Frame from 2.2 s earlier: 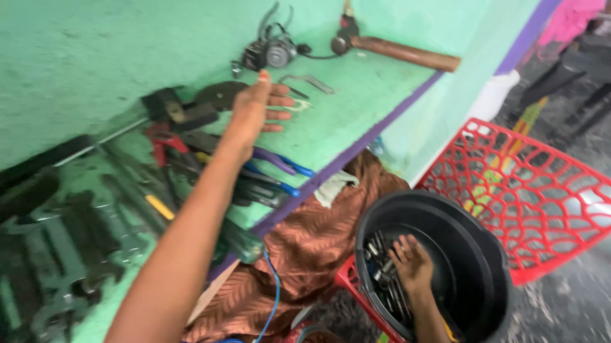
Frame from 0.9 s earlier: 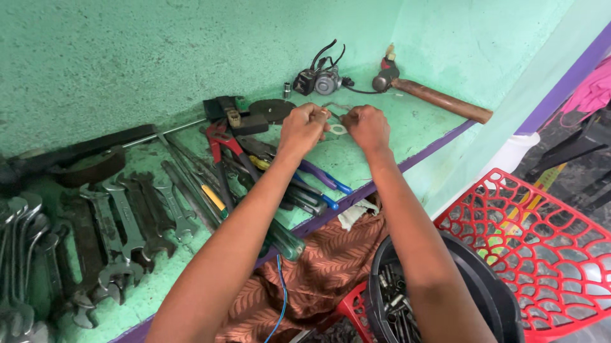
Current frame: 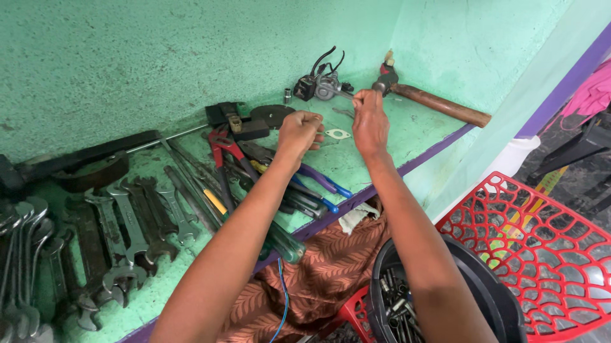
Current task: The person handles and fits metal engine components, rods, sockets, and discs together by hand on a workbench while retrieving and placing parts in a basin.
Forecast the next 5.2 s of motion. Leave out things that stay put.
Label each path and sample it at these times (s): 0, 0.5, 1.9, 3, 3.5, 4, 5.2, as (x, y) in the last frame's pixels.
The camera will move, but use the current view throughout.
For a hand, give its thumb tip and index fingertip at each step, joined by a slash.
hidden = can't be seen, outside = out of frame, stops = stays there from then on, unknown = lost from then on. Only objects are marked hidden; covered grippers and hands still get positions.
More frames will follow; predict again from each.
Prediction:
bare metal Allen key: (341, 92) (317, 102) (307, 122) (309, 124) (306, 124) (307, 125) (313, 126)
Allen key in plastic wrap: (343, 112) hidden (346, 114) (340, 118) (338, 118) (350, 99) (320, 115)
left hand: (317, 120)/(321, 119) (300, 102)/(307, 116) (289, 106)/(303, 108) (291, 107)/(305, 110) (292, 106)/(304, 110) (294, 107)/(306, 113) (303, 108)/(311, 118)
right hand: (358, 102)/(360, 98) (339, 109)/(343, 111) (357, 126)/(361, 123) (356, 125)/(356, 118) (356, 126)/(353, 120) (352, 113)/(359, 104) (329, 123)/(333, 120)

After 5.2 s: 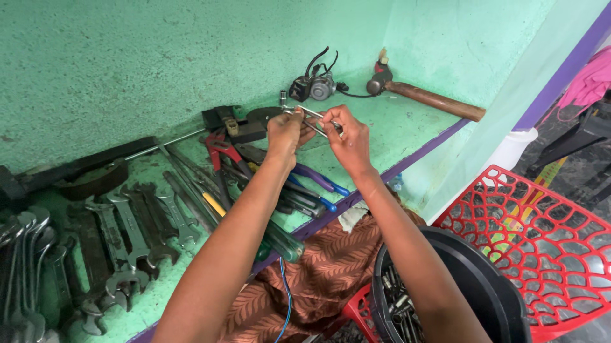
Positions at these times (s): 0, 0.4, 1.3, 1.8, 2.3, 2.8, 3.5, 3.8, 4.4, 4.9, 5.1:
bare metal Allen key: (309, 125) (305, 122) (314, 124) (311, 122) (321, 106) (359, 80) (434, 254) (426, 268) hidden hidden hidden
Allen key in plastic wrap: (316, 114) (310, 123) (306, 110) (307, 106) (318, 100) (369, 84) (434, 257) (426, 271) (409, 282) hidden hidden
left hand: (299, 108)/(307, 117) (300, 108)/(304, 116) (304, 108)/(304, 113) (308, 113)/(307, 116) (314, 113)/(308, 109) (312, 110)/(308, 108) (306, 112)/(307, 107) (304, 108)/(306, 110) (302, 107)/(305, 109) (298, 110)/(299, 106) (305, 105)/(307, 103)
right hand: (325, 122)/(328, 119) (319, 124)/(318, 119) (309, 131)/(318, 129) (313, 130)/(321, 130) (323, 116)/(329, 120) (363, 103)/(359, 111) (422, 263)/(419, 261) (416, 279)/(416, 279) (404, 283)/(405, 281) (401, 279)/(403, 268) (412, 276)/(417, 270)

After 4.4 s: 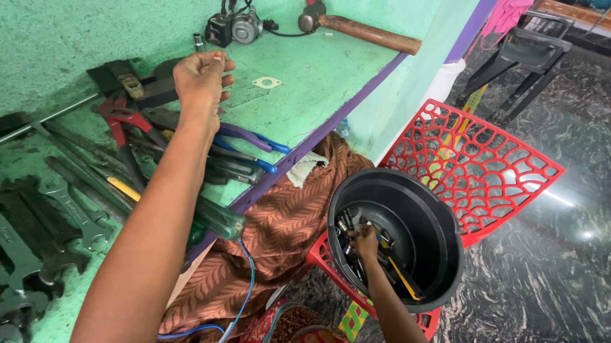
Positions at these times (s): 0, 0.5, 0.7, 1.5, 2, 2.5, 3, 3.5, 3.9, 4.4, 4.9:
large slotted cutting disc: (167, 71) (167, 71) (167, 71) (167, 71) (167, 71) (167, 71) (184, 74) (186, 77) (207, 90) (215, 88) (218, 89)
left hand: (220, 55)/(225, 57) (218, 59)/(219, 54) (226, 52)/(229, 50) (220, 54)/(224, 52) (169, 48)/(168, 44) (150, 54)/(147, 45) (159, 46)/(160, 41) (166, 51)/(166, 46) (166, 52)/(167, 46) (232, 113)/(230, 105) (233, 119)/(235, 113)
right hand: (359, 229)/(360, 227) (355, 226)/(357, 216) (366, 222)/(369, 216) (367, 160)/(368, 148) (230, 15)/(220, 11) (226, 69)/(221, 65) (205, 97)/(189, 73) (208, 92)/(196, 71) (216, 66)/(217, 55) (247, 62)/(252, 63) (243, 66)/(247, 63)

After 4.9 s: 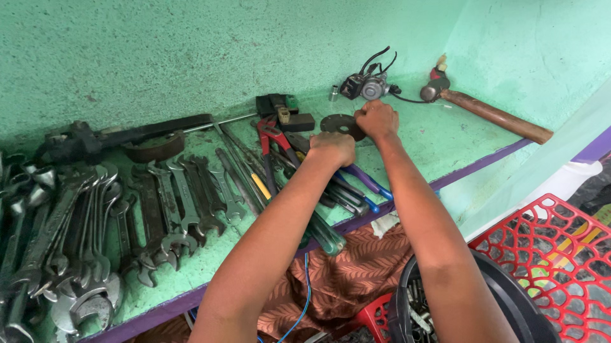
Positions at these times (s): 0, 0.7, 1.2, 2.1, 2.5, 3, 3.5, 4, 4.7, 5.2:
large slotted cutting disc: (343, 128) (340, 119) (349, 105) (364, 98) (349, 86) (339, 67) (339, 83) (346, 77) (345, 84) (349, 80)
small worn cutting disc: hidden hidden (351, 106) (360, 101) (346, 101) (341, 83) (360, 68) (344, 81) (342, 87) (345, 82)
left hand: (343, 154)/(345, 149) (343, 153)/(343, 149) (356, 131)/(347, 128) (340, 106)/(336, 105) (326, 100)/(319, 95) (319, 89)/(313, 85) (316, 92)/(312, 88) (322, 90)/(318, 86) (325, 93)/(312, 92) (330, 97)/(315, 93)
right hand: (360, 114)/(364, 112) (350, 105)/(359, 103) (353, 93)/(362, 85) (367, 81)/(379, 75) (365, 81)/(369, 71) (352, 94)/(360, 97) (372, 79)/(379, 88) (354, 87)/(360, 97) (353, 89)/(366, 97) (357, 82)/(371, 91)

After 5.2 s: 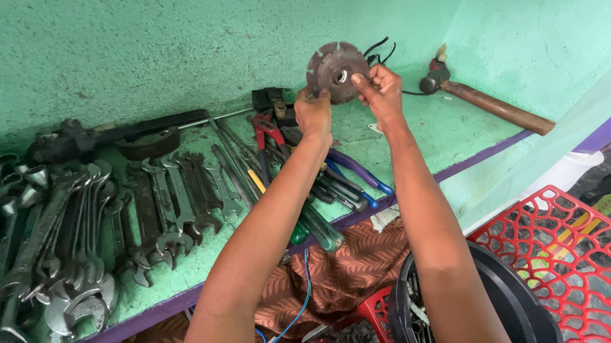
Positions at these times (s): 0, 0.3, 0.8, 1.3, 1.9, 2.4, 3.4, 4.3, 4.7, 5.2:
large slotted cutting disc: (338, 72) (421, 45) (497, 244) (448, 293) (434, 296) (431, 296) (431, 296) (432, 291) stops
small worn cutting disc: (342, 76) (425, 48) (496, 248) hidden hidden hidden hidden hidden hidden hidden
left hand: (327, 92)/(312, 89) (321, 94)/(323, 93) (327, 96)/(330, 92) (324, 98)/(329, 93) (325, 100)/(329, 93) (326, 99)/(330, 93) (327, 101)/(332, 95) (326, 102)/(331, 95) (328, 97)/(335, 91) (332, 94)/(336, 85)
right hand: (354, 76)/(368, 84) (424, 61)/(426, 73) (509, 263)/(503, 268) (460, 302)/(460, 314) (447, 301)/(446, 309) (443, 302)/(440, 304) (441, 307)/(434, 303) (447, 310)/(442, 306) (452, 302)/(449, 298) (454, 171)/(453, 173)

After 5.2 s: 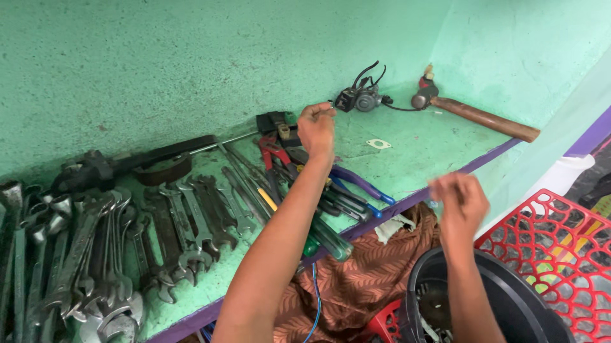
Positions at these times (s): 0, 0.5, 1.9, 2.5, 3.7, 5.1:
carburetor with black hoses: (358, 99) (356, 99) (364, 105) (363, 104) (373, 97) (360, 95)
right hand: (445, 181)/(444, 183) (375, 89)/(369, 80) (364, 117)/(359, 95) (347, 124)/(356, 105) (363, 101)/(374, 85) (367, 100)/(356, 78)

